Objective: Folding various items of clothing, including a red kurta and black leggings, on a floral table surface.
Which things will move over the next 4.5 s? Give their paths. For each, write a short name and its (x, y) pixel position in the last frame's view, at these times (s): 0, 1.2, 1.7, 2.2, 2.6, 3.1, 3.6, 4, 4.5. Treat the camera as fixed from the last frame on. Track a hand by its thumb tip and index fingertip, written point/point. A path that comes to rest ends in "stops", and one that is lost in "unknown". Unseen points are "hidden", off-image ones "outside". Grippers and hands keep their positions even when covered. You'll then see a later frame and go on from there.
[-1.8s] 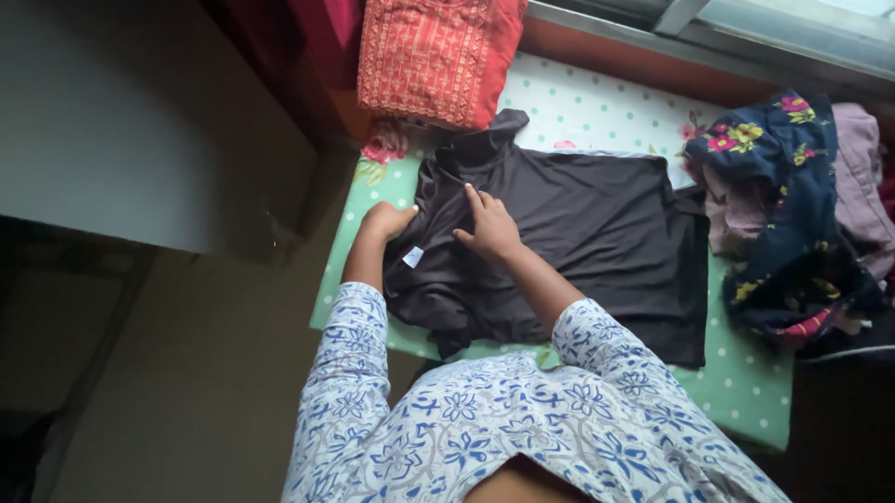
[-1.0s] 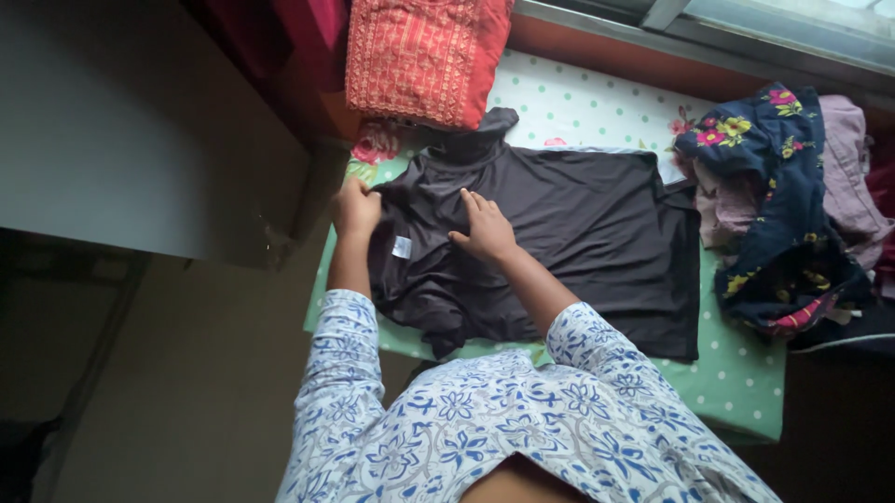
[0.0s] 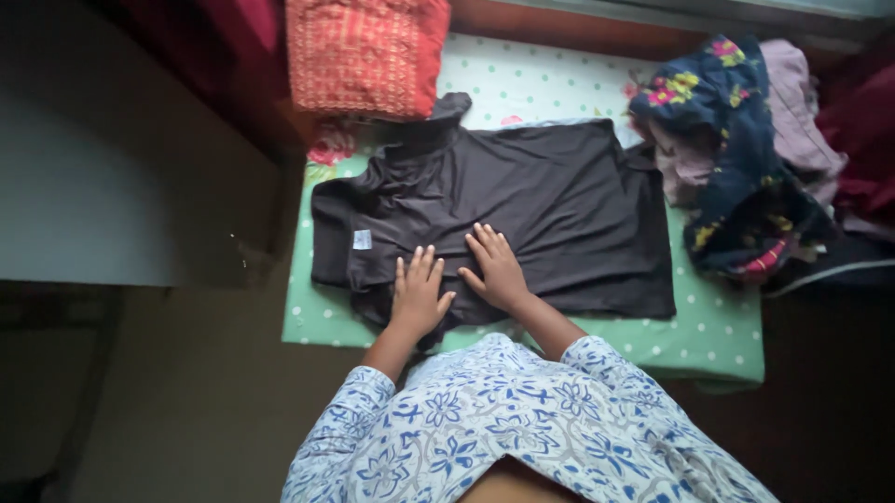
black and white polo shirt: (496, 224) (496, 224) (494, 227) (491, 229) (496, 228) (489, 209) (470, 210) (464, 220) (471, 210)
left hand: (453, 295)/(440, 258) (556, 319)/(562, 307) (580, 313)/(590, 304) (566, 312)/(577, 297) (561, 300)/(570, 285) (561, 231)/(554, 222) (594, 167)/(592, 159) (559, 137)/(555, 127) (548, 128)/(547, 124)
right hand: (461, 271)/(468, 235) (618, 277)/(656, 257) (663, 293)/(697, 289) (671, 304)/(681, 304) (687, 296)/(694, 294) (682, 244)/(687, 236) (633, 170)/(635, 164) (608, 172)/(628, 151) (655, 117)/(658, 114)

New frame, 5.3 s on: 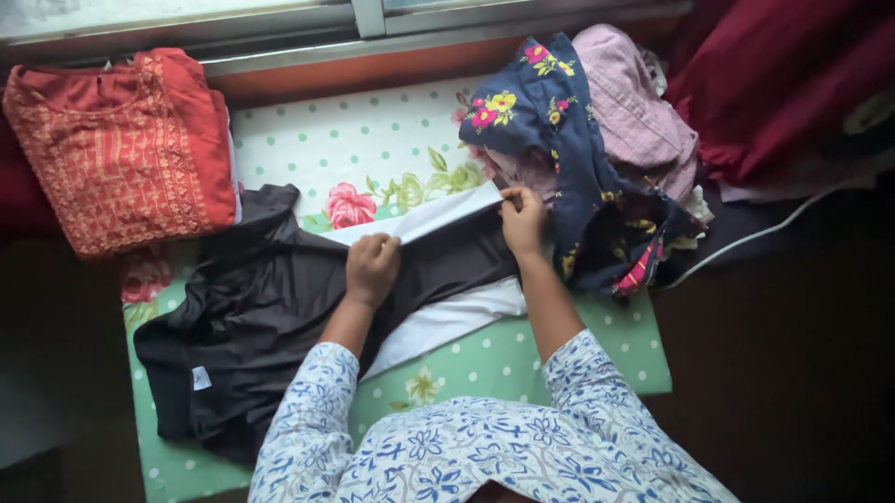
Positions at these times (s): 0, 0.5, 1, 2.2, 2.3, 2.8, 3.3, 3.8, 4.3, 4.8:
black and white polo shirt: (333, 307) (337, 321) (335, 321) (310, 316) (304, 318) (315, 307) (319, 303) (315, 311) stops
left hand: (395, 248)/(397, 241) (409, 292)/(410, 276) (400, 339)/(392, 318) (287, 438)/(276, 422) (269, 434)/(263, 428) (238, 392)/(222, 389) (216, 389)/(211, 386) (212, 393)/(177, 391) (208, 412)/(194, 407) (173, 399)/(173, 396)
right hand: (504, 199)/(503, 193) (517, 248)/(515, 243) (438, 323)/(434, 306) (321, 411)/(293, 399) (309, 417)/(276, 407) (298, 336)/(282, 324) (302, 297)/(307, 306) (295, 313)/(304, 294) (263, 389)/(244, 374) (274, 369)/(275, 361)

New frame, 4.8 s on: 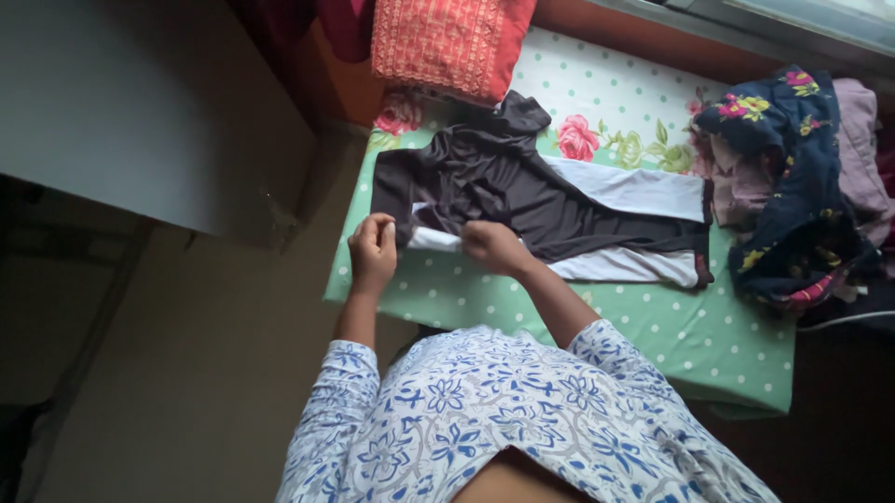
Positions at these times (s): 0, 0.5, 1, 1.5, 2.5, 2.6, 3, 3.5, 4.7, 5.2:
black and white polo shirt: (531, 208) (527, 209) (532, 213) (532, 211) (525, 217) (522, 216) (525, 218) (528, 221) (541, 214) (544, 224)
left hand: (391, 222)/(389, 221) (431, 235)/(417, 221) (456, 198)/(451, 194) (445, 155)/(444, 148) (446, 256)/(439, 242) (472, 266)/(468, 250) (523, 270)/(527, 255) (552, 264)/(562, 254) (587, 229)/(579, 224) (600, 307)/(615, 274)
right hand: (467, 243)/(469, 237) (484, 218)/(494, 208) (495, 201)/(503, 195) (512, 181)/(520, 168) (518, 249)/(524, 240) (521, 255)/(524, 244) (561, 266)/(568, 251) (674, 263)/(691, 255) (722, 252)/(728, 253) (711, 280)/(718, 273)

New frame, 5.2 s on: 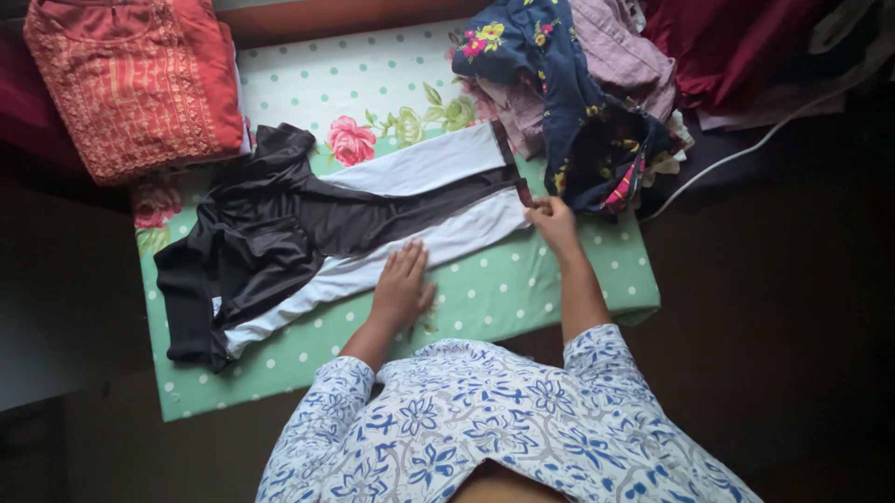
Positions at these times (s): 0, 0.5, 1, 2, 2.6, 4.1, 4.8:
left hand: (431, 286)/(427, 250) (419, 272)/(408, 241) (390, 271)/(388, 258) (408, 302)/(394, 281) (291, 314)/(261, 302) (236, 264)/(225, 261) (282, 194)/(285, 194)
right hand: (527, 208)/(534, 198) (533, 203)/(534, 204) (526, 209)/(548, 201) (449, 264)/(446, 257) (352, 286)/(339, 275) (331, 200)/(335, 191) (289, 162)/(276, 143)

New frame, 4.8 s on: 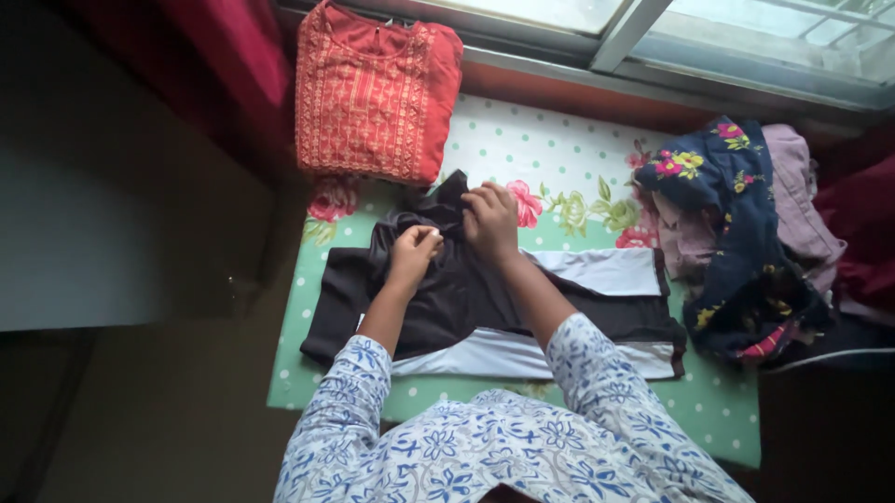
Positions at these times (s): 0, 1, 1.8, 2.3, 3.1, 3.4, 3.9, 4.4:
left hand: (438, 233)/(439, 232) (410, 271)/(411, 265) (400, 253)/(391, 249) (368, 229)/(369, 228) (490, 309)/(494, 294) (487, 297)/(486, 290) (486, 304)/(488, 297) (503, 314)/(496, 302)
right hand: (466, 214)/(464, 195) (444, 283)/(452, 267) (446, 309)/(452, 311) (449, 314)/(452, 316) (504, 302)/(515, 289) (518, 306)/(526, 289) (565, 272)/(570, 257) (636, 291)/(654, 282)

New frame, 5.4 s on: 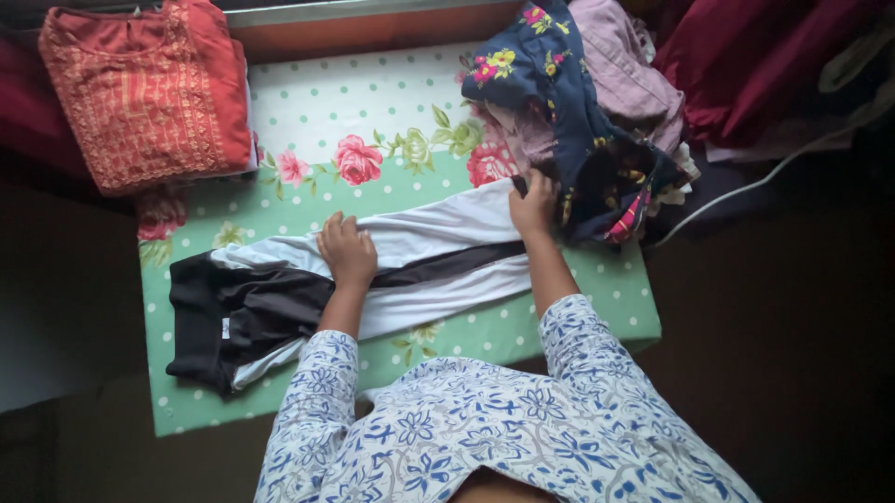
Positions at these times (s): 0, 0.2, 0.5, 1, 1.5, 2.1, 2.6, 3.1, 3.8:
black and white polo shirt: (358, 285) (358, 286) (360, 284) (361, 283) (361, 283) (369, 266) (370, 262) (367, 265) (360, 270)
left hand: (367, 234)/(353, 218) (361, 232)/(354, 225) (372, 235)/(362, 218) (418, 258)/(383, 227) (325, 264)/(273, 249) (223, 250)/(200, 253) (215, 238)/(223, 252) (196, 241)/(195, 249) (192, 254)/(169, 252)
right hand: (514, 186)/(528, 169) (511, 183)/(518, 174) (521, 177)/(527, 166) (462, 232)/(478, 197) (432, 232)/(458, 199) (319, 294)/(316, 251) (316, 290)/(313, 252) stops

